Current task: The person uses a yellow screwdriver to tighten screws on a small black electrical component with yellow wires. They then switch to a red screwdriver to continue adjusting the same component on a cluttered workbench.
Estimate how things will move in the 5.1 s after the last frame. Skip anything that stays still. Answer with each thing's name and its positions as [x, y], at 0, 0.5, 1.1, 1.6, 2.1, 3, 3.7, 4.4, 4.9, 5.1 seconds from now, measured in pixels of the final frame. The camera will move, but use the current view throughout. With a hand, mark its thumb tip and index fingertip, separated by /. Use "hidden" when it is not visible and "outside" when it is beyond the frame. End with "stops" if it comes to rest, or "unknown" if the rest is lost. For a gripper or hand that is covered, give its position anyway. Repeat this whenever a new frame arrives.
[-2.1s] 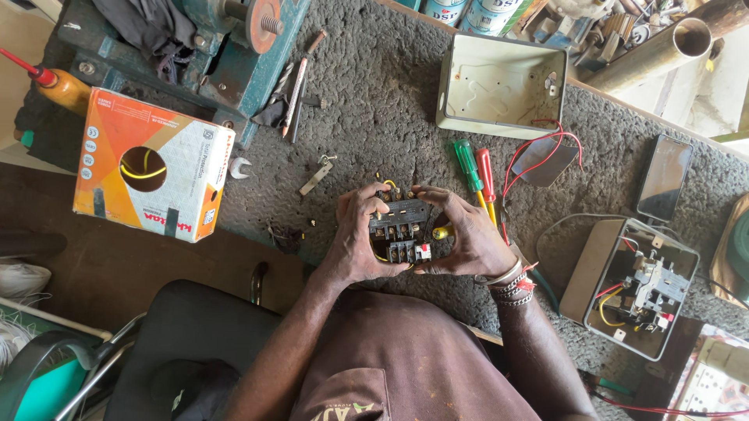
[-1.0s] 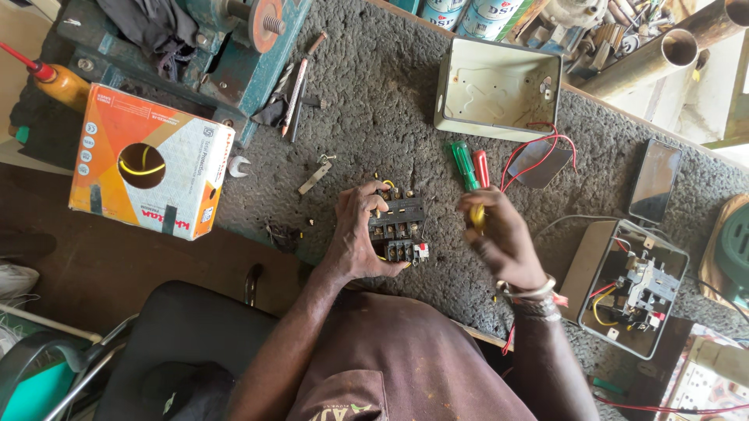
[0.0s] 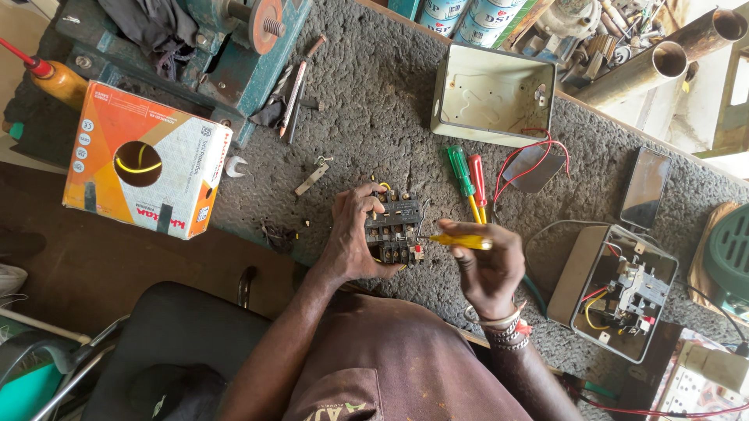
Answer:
yellow screwdriver: [456, 241] [455, 248] [439, 250] [438, 250] [436, 249] [445, 253] [436, 251] stops
right hand: [455, 248]/[476, 227] [462, 264]/[466, 255] [440, 249]/[433, 242] [441, 247]/[434, 240] [437, 246]/[432, 240] [431, 265]/[439, 253] [413, 268]/[420, 241] stops

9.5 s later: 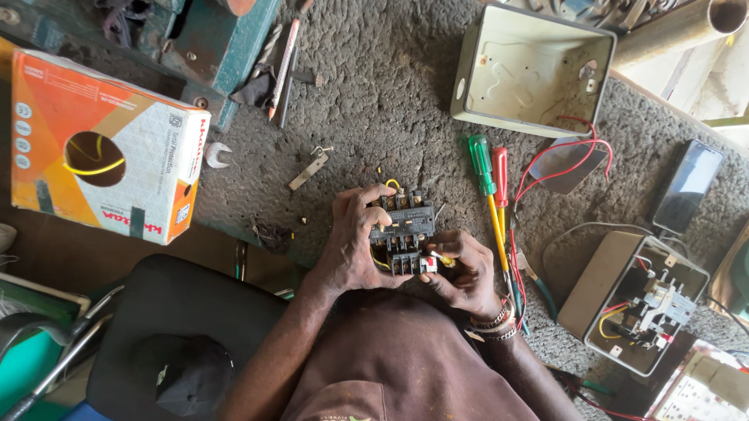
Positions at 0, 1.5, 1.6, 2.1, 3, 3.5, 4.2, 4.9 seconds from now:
yellow screwdriver: [446, 261] [470, 251] [476, 246] [527, 293] [451, 272] [452, 271] [456, 267] [465, 262]
left hand: [414, 268]/[386, 218] [409, 269]/[387, 216] [409, 267]/[385, 215] [412, 270]/[385, 216] [413, 282]/[384, 218] [416, 286]/[384, 218] [415, 277]/[385, 217] [415, 266]/[387, 218]
right hand: [419, 276]/[434, 252] [468, 259]/[478, 246] [477, 257]/[490, 244] [558, 280]/[570, 264] [417, 280]/[425, 253] [419, 278]/[426, 252] [422, 272]/[429, 249] [460, 272]/[457, 247]

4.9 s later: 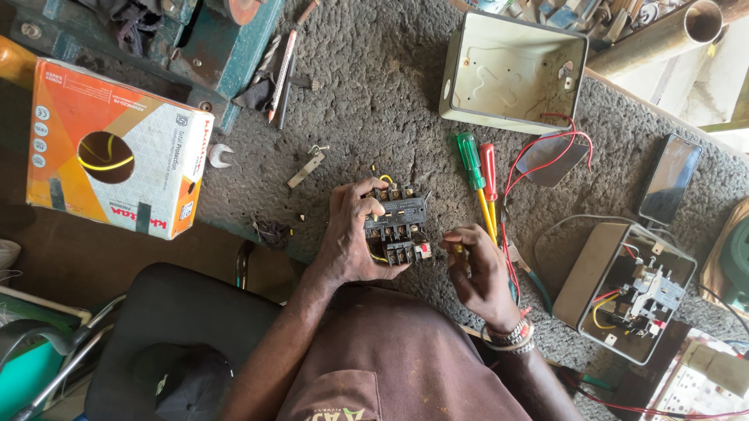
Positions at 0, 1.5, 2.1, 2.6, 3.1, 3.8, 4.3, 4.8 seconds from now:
yellow screwdriver: [456, 249] [399, 302] [411, 316] [427, 308] [414, 311] [459, 262] stops
right hand: [452, 260]/[448, 234] [416, 278]/[424, 292] [425, 290]/[440, 296] [422, 273]/[441, 278] [422, 282]/[430, 292] [421, 284]/[444, 193] [419, 266]/[413, 181] [419, 265]/[416, 186]

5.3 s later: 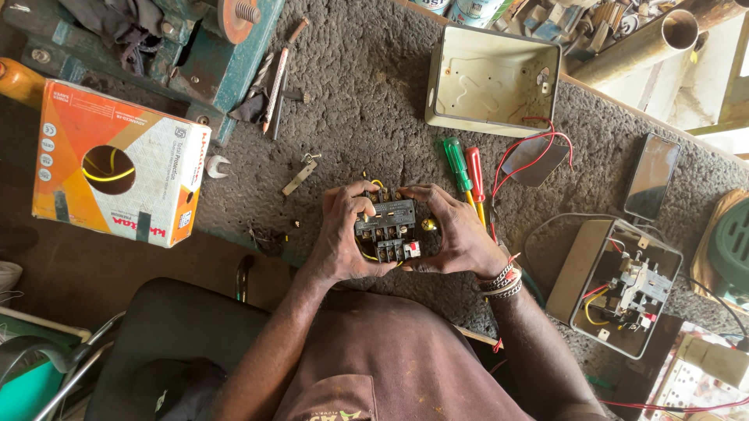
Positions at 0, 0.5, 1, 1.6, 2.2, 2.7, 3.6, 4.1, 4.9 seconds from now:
yellow screwdriver: [428, 223] [428, 223] [428, 223] [424, 255] [408, 267] [391, 285] [390, 286] [387, 297] [388, 292]
right hand: [406, 271]/[403, 189] [408, 271]/[403, 189] [416, 270]/[423, 180] [438, 255]/[453, 238] [412, 257]/[434, 242] [413, 249]/[434, 247] [408, 247]/[432, 244] [414, 246]/[430, 245] [413, 246]/[433, 251]

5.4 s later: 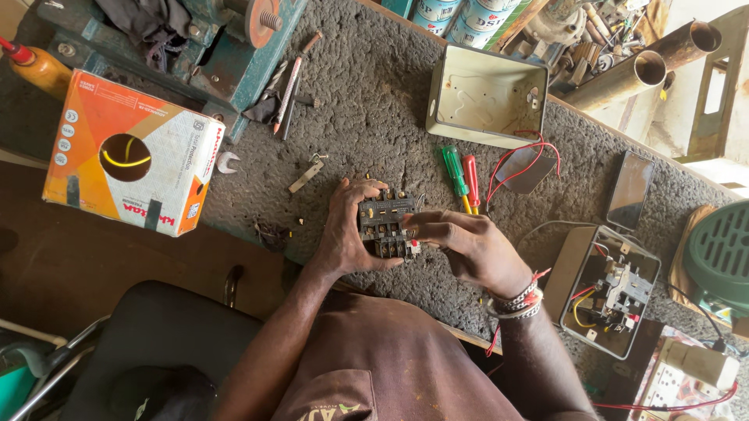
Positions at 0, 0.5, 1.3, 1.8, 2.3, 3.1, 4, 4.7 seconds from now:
yellow screwdriver: [428, 241] [422, 233] [474, 223] [447, 226] [443, 235] [451, 241] [443, 232] [435, 248]
left hand: [404, 257]/[376, 191] [405, 260]/[377, 197] [409, 253]/[379, 189] [410, 246]/[385, 176] [409, 245]/[385, 162] [359, 225]/[329, 161] [341, 211]/[331, 190] [364, 259]/[363, 251]
right hand: [445, 246]/[420, 233] [424, 246]/[414, 221] [475, 229]/[484, 207] [440, 236]/[448, 210] [442, 240]/[443, 220] [449, 245]/[450, 230] [435, 239]/[444, 217] [427, 253]/[432, 231]

